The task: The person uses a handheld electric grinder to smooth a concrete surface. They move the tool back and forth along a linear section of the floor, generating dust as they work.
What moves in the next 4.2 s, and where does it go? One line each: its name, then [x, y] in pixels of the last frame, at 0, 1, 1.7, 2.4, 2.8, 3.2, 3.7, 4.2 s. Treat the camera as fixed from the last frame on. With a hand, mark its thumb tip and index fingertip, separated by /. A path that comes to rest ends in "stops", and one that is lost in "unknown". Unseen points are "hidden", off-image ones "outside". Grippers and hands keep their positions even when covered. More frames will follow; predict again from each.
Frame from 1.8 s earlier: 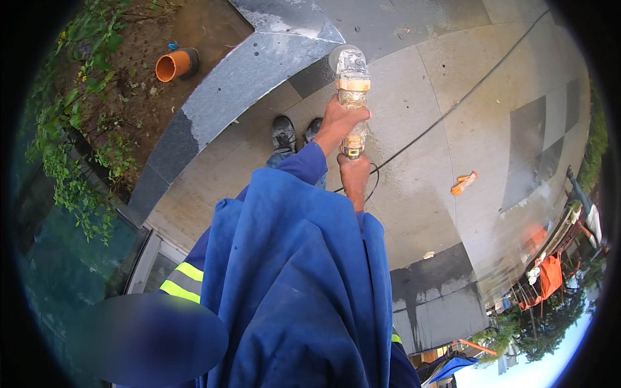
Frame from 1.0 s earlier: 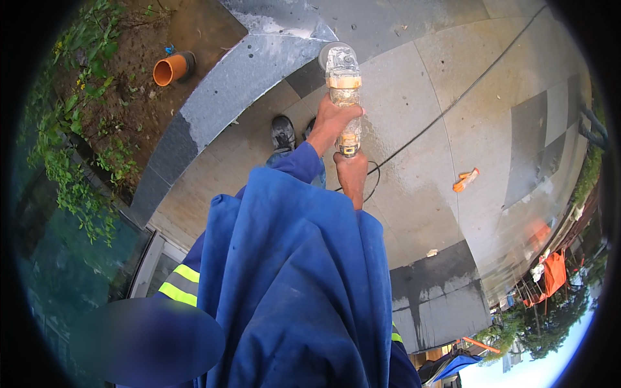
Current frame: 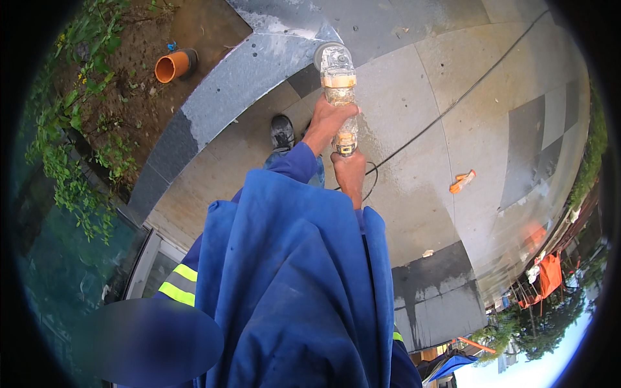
dusty yellow angle grinder: [340, 97] [330, 97] [332, 94] [301, 91] [344, 96] [303, 93] [313, 96] [322, 97]
left hand: [359, 109]/[350, 95] [348, 110]/[338, 96] [349, 107]/[340, 93] [320, 101]/[312, 91] [359, 110]/[351, 98] [322, 104]/[314, 93] [332, 107]/[325, 97] [338, 108]/[330, 96]
right hand: [337, 154]/[342, 149] [327, 156]/[334, 150] [323, 154]/[330, 148] [300, 149]/[314, 142] [326, 153]/[334, 149] [300, 151]/[312, 144] [313, 155]/[325, 147] [321, 153]/[331, 146]

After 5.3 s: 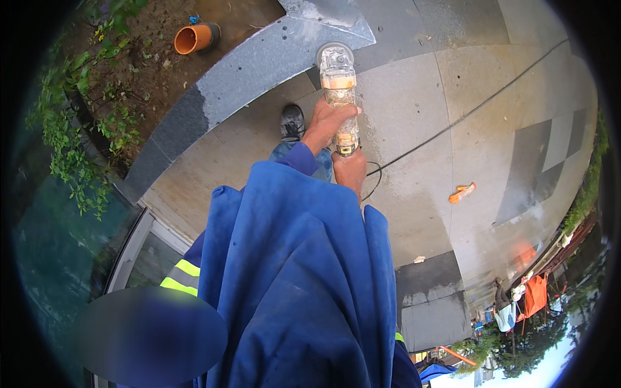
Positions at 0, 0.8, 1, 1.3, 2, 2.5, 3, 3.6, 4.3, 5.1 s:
dusty yellow angle grinder: [341, 98] [349, 100] [337, 106] [347, 98] [348, 101] [350, 97] [351, 92] [349, 96] [348, 101] [380, 89]
left hand: [359, 111]/[352, 97] [365, 113]/[358, 99] [354, 117]/[348, 104] [363, 112]/[356, 99] [364, 115]/[358, 101] [367, 111]/[359, 97] [368, 106]/[361, 93] [365, 112]/[358, 97] [364, 112]/[358, 101] [397, 102]/[387, 88]
right hand: [335, 155]/[346, 148] [339, 156]/[348, 150] [333, 161]/[343, 155] [338, 155]/[348, 150] [338, 158]/[348, 151] [339, 154]/[350, 148] [341, 150]/[352, 144] [341, 152]/[354, 147] [344, 155]/[357, 149] [370, 144]/[379, 139]

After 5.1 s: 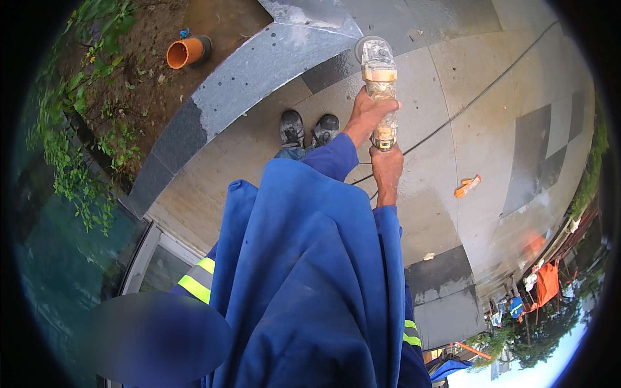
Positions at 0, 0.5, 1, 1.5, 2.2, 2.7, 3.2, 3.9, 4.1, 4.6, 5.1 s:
dusty yellow angle grinder: [380, 91] [349, 100] [331, 101] [360, 94] [328, 95] [342, 87] [343, 87] [352, 94] [343, 83] [334, 80] [354, 79]
left hand: [398, 103]/[388, 90] [370, 110]/[361, 101] [355, 112]/[348, 102] [380, 108]/[371, 96] [343, 99]/[337, 91] [363, 97]/[354, 87] [361, 97]/[353, 86] [369, 106]/[360, 92] [363, 97]/[356, 85] [356, 92]/[349, 83] [372, 93]/[363, 82]
right hand: [373, 147]/[381, 141] [355, 157]/[365, 150] [346, 157]/[355, 150] [363, 152]/[373, 145] [339, 150]/[348, 145] [345, 145]/[358, 140] [348, 147]/[357, 141] [348, 152]/[358, 145] [346, 145]/[356, 138] [340, 142]/[351, 137] [350, 141]/[359, 136]

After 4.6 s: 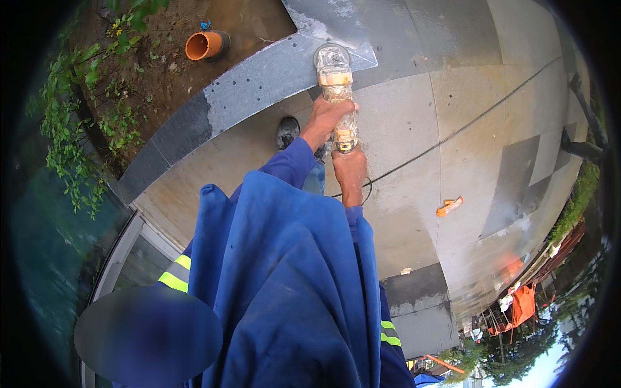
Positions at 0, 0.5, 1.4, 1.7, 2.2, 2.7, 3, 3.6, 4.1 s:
dusty yellow angle grinder: [338, 95] [356, 96] [365, 94] [347, 98] [352, 93] [354, 91] [373, 91] [372, 84] [373, 82]
left hand: [357, 109]/[351, 100] [372, 111]/[364, 100] [378, 110]/[371, 97] [366, 110]/[359, 98] [371, 107]/[363, 96] [372, 105]/[365, 93] [388, 105]/[380, 92] [388, 99]/[379, 87] [389, 99]/[380, 87]
right hand: [336, 154]/[347, 150] [346, 154]/[355, 149] [350, 151]/[359, 147] [343, 154]/[355, 150] [347, 150]/[356, 145] [347, 148]/[357, 144] [357, 147]/[366, 145] [358, 140]/[366, 139] [359, 139]/[367, 135]

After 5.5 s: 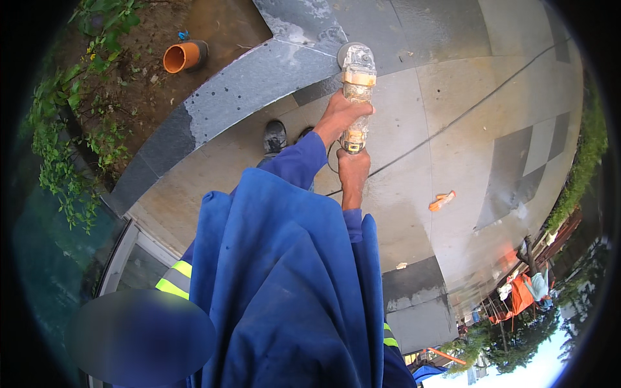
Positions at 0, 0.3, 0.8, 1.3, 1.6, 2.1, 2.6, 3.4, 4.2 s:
dusty yellow angle grinder: [356, 94] [344, 81] [349, 81] [349, 80] [360, 79] [358, 77] [353, 74] [354, 99] [348, 85]
left hand: [372, 109]/[365, 94] [362, 96]/[353, 84] [366, 95]/[358, 84] [367, 96]/[359, 84] [375, 95]/[368, 84] [374, 93]/[366, 82] [370, 87]/[362, 77] [370, 116]/[363, 99] [365, 101]/[358, 87]
right hand: [340, 151]/[348, 146] [336, 141]/[344, 137] [339, 140]/[347, 136] [337, 140]/[346, 134] [342, 140]/[347, 136] [341, 136]/[347, 133] [341, 132]/[348, 129] [337, 153]/[343, 149] [335, 143]/[343, 139]

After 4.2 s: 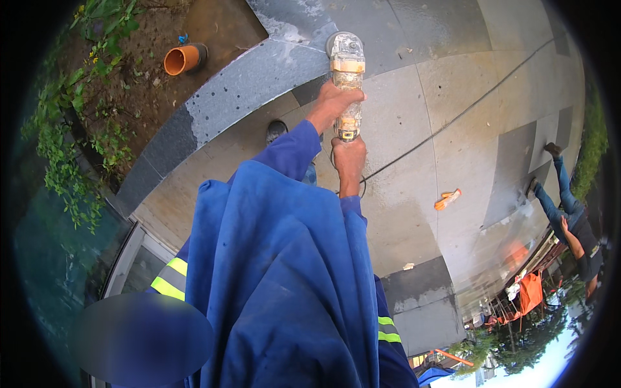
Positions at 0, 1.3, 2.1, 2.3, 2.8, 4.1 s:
dusty yellow angle grinder: [346, 82] [354, 83] [333, 81] [352, 107] [343, 109] [350, 94]
left hand: [363, 97]/[356, 83] [370, 96]/[362, 84] [351, 91]/[344, 81] [368, 122]/[361, 107] [360, 123]/[353, 107] [366, 110]/[360, 95]
right hand: [335, 141]/[344, 136] [337, 139]/[345, 136] [328, 139]/[338, 134] [338, 161]/[346, 157] [333, 163]/[340, 158] [338, 152]/[348, 146]

